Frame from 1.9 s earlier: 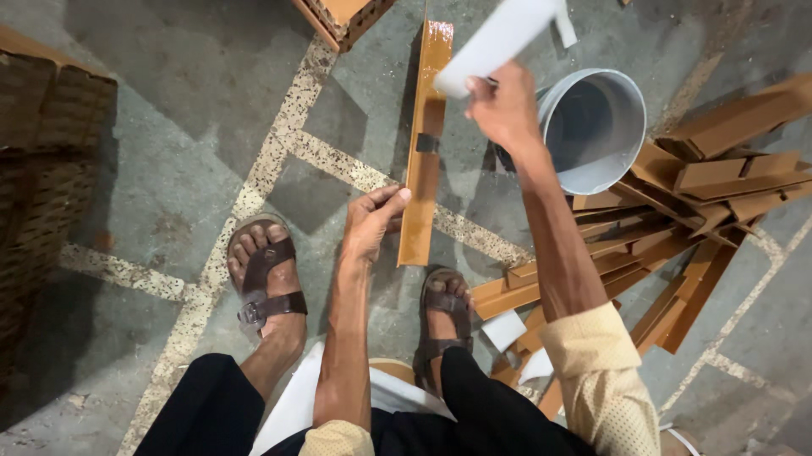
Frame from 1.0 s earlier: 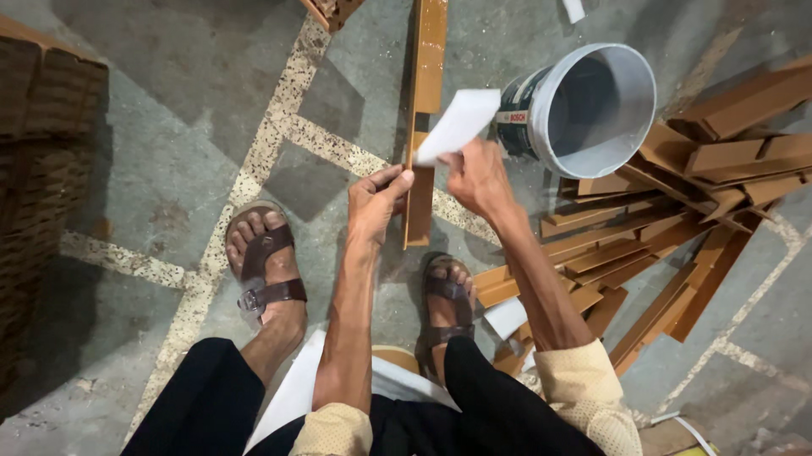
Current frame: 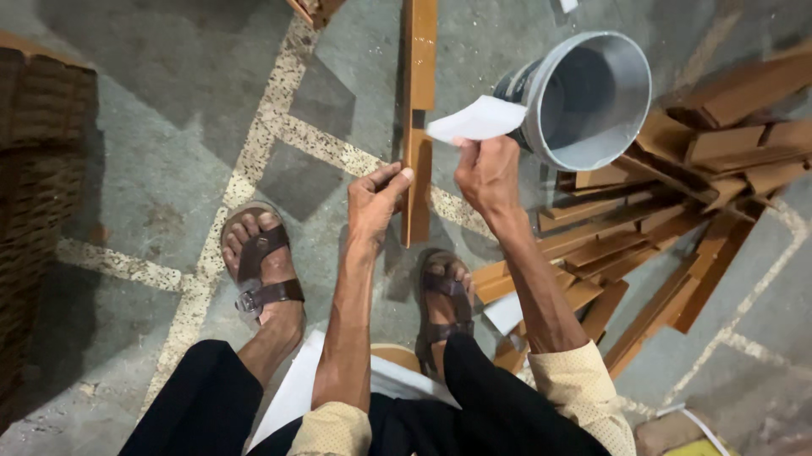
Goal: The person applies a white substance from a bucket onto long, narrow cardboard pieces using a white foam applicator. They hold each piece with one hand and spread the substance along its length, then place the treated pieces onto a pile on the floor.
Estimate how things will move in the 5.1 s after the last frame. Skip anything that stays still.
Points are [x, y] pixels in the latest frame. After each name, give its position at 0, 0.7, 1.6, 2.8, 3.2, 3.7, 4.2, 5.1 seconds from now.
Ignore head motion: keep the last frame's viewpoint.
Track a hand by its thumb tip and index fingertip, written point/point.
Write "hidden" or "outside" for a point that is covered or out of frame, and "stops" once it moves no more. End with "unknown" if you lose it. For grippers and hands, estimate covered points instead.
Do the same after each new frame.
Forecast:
white foam applicator strip: [477, 120] [456, 226] [482, 137] [449, 206] [532, 179] [409, 143] [472, 169] [446, 200]
notched brown cardboard angle strip: [416, 119] [419, 117] [407, 108] [402, 102] [372, 79] [346, 88] [385, 95] [382, 91]
left hand: [408, 175]/[402, 166] [409, 167]/[405, 156] [402, 158]/[398, 149] [396, 153]/[397, 146] [350, 138]/[363, 142] [323, 144]/[339, 147] [373, 147]/[388, 163] [374, 145]/[390, 157]
right hand: [467, 139]/[457, 130] [450, 239]/[436, 230] [468, 143]/[457, 140] [445, 221]/[426, 210] [484, 184]/[482, 176] [414, 160]/[406, 143] [438, 206]/[439, 196] [441, 212]/[423, 198]

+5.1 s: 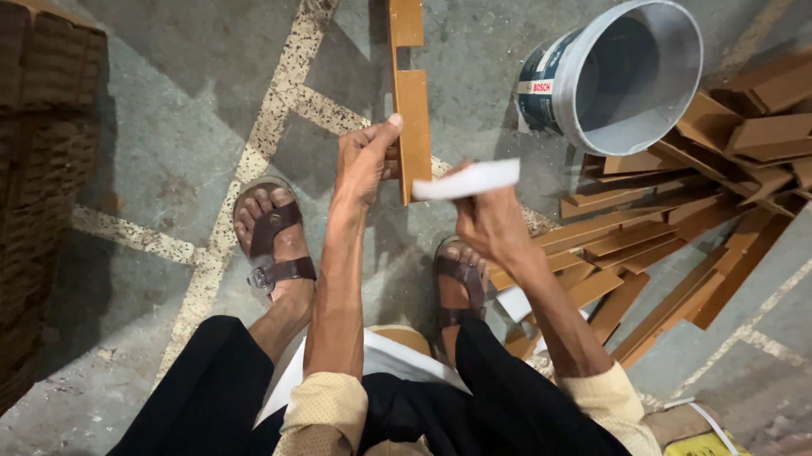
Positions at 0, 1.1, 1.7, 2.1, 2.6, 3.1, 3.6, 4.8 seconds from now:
white foam applicator strip: [467, 181] [522, 184] [524, 94] [453, 67] [494, 244] [508, 266] [693, 335] [717, 305]
notched brown cardboard angle strip: [405, 60] [419, 62] [426, 62] [434, 57] [497, 54] outside stops
notched brown cardboard angle strip: [614, 213] [614, 213] [614, 213] [614, 213] [614, 213] [614, 213] [614, 213] [713, 290]
left hand: [394, 120]/[410, 133] [399, 116]/[415, 133] [400, 119]/[412, 136] [406, 119]/[413, 138] [430, 120]/[435, 129] outside [537, 231]/[531, 221] [590, 273]/[645, 245]
right hand: [461, 193]/[442, 178] [489, 179]/[479, 169] [492, 116]/[483, 105] [461, 96]/[445, 85] [482, 251]/[471, 240] [493, 265]/[500, 247] [661, 290]/[668, 289] [620, 331]/outside

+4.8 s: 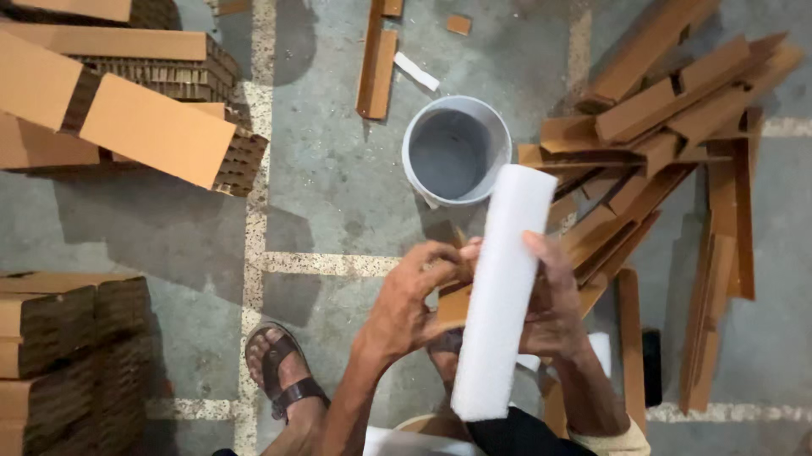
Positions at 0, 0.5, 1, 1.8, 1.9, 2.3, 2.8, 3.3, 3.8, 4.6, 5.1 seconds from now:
white foam applicator strip: [504, 291] [519, 237] [486, 231] [517, 201] [525, 172] [464, 112] [453, 132] [471, 131] [529, 116] [552, 72] [491, 123]
notched brown cardboard angle strip: [546, 272] [467, 255] [413, 240] [340, 225] [341, 245] [351, 250] [370, 225] [377, 220] [389, 225] [424, 229] [434, 229]
left hand: [455, 305]/[469, 266] [480, 268]/[470, 249] [367, 194]/[360, 176] [338, 250]/[361, 223] [325, 268]/[363, 240] [393, 299]/[408, 283] [389, 295]/[395, 273] [367, 299]/[396, 270] [360, 311]/[404, 278] [389, 310]/[426, 275] [402, 314]/[428, 264]
right hand: [471, 343]/[525, 240] [486, 254]/[557, 198] [459, 295]/[516, 190] [521, 183]/[540, 151] [494, 166]/[502, 149] [451, 145]/[457, 127] [461, 145]/[466, 137] [466, 152]/[469, 146] [536, 119]/[531, 135] [510, 95]/[507, 107] [482, 105]/[480, 82]

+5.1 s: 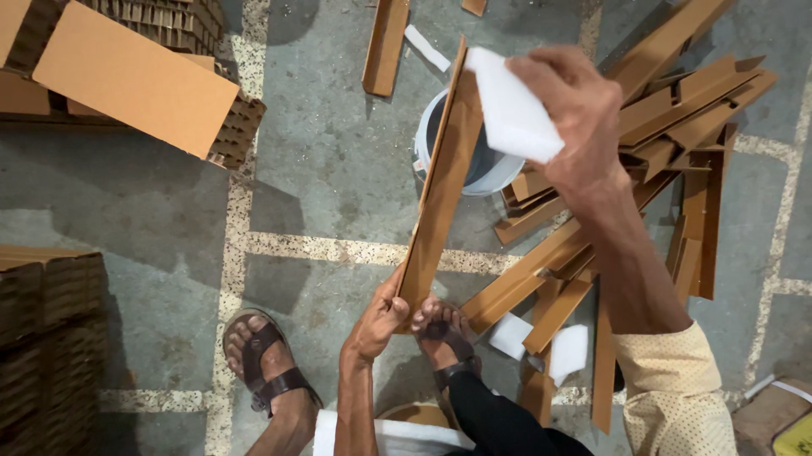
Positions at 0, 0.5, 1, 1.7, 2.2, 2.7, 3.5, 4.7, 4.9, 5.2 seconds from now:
white foam applicator strip: [514, 108] [627, 40] [535, 25] [445, 52] [502, 29] [493, 100] outside [552, 46] [543, 67] [518, 122]
notched brown cardboard angle strip: [435, 215] [431, 213] [423, 208] [401, 207] [407, 207] [411, 213] [405, 218] [413, 220] stops
left hand: [399, 303]/[421, 252] [392, 306]/[421, 254] [386, 306]/[415, 251] [366, 299]/[410, 258] [361, 299]/[425, 282] [359, 311]/[423, 287] [357, 311]/[415, 281] [357, 311]/[416, 279] [358, 311]/[416, 279] [360, 313]/[418, 287]
right hand: [506, 87]/[508, 62] [555, 61]/[578, 35] [506, 59]/[496, 39] [434, 88]/[433, 76] [439, 66]/[443, 61] [446, 88]/[457, 81] [468, 43]/[483, 33] [478, 48]/[510, 41] [472, 76]/[497, 71] [461, 124]/[479, 121]

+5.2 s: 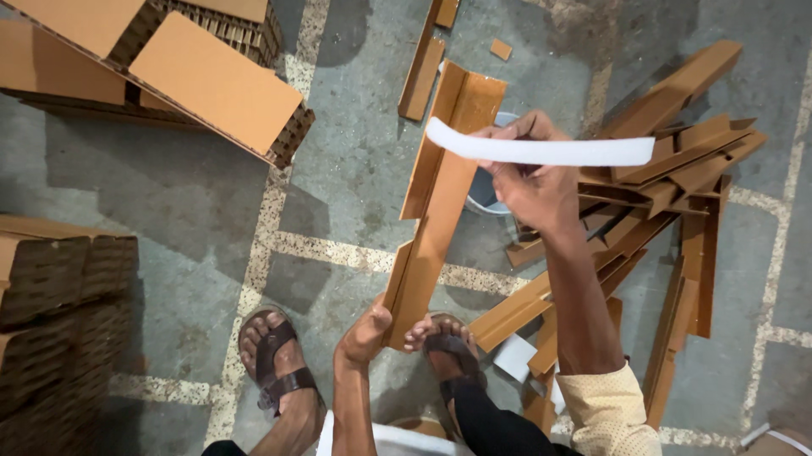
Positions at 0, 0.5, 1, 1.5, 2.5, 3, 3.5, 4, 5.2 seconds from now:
white foam applicator strip: [539, 149] [496, 208] [571, 137] [467, 65] [395, 123] [369, 184] [361, 122] [365, 137] [353, 113]
notched brown cardboard angle strip: [429, 231] [426, 228] [415, 218] [407, 215] [361, 218] [356, 229] [342, 226] [346, 224] [355, 224]
left hand: [373, 316]/[426, 299] [371, 313]/[422, 294] [369, 305]/[419, 285] [372, 298]/[410, 267] [352, 276]/[387, 278] [353, 280]/[379, 279] [326, 285]/[363, 276] [335, 278]/[368, 280] [346, 281]/[364, 278]
right hand: [488, 146]/[504, 145] [454, 210]/[464, 202] [500, 155]/[500, 148] [451, 104]/[444, 92] [385, 148]/[390, 141] [361, 223]/[363, 208] [357, 149]/[356, 137] [368, 170]/[364, 162] [356, 129]/[351, 119]

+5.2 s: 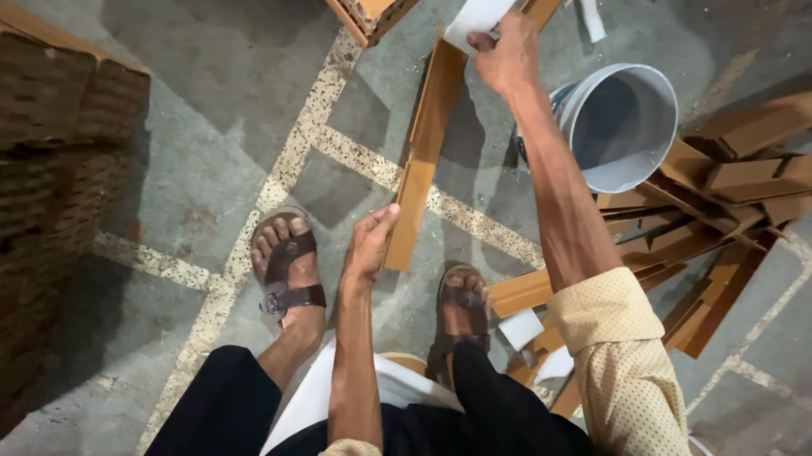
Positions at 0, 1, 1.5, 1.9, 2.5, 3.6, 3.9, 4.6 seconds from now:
white foam applicator strip: [482, 13] [460, 121] [461, 188] [451, 270] [463, 178] [480, 224] [514, 252] [521, 261]
notched brown cardboard angle strip: [424, 149] [426, 162] [431, 168] [421, 152] [423, 144] [420, 139] [423, 137] [424, 133]
left hand: [393, 209]/[408, 211] [404, 209]/[420, 222] [409, 213]/[426, 217] [404, 206]/[420, 216] [409, 204]/[425, 215] [402, 200]/[419, 205] [405, 201]/[421, 205] [408, 202]/[419, 199]
right hand: [474, 35]/[475, 20] [456, 152]/[448, 141] [460, 224]/[440, 218] [450, 293]/[433, 283] [459, 202]/[440, 197] [476, 249]/[455, 239] [490, 274]/[473, 263] [489, 262]/[476, 248]

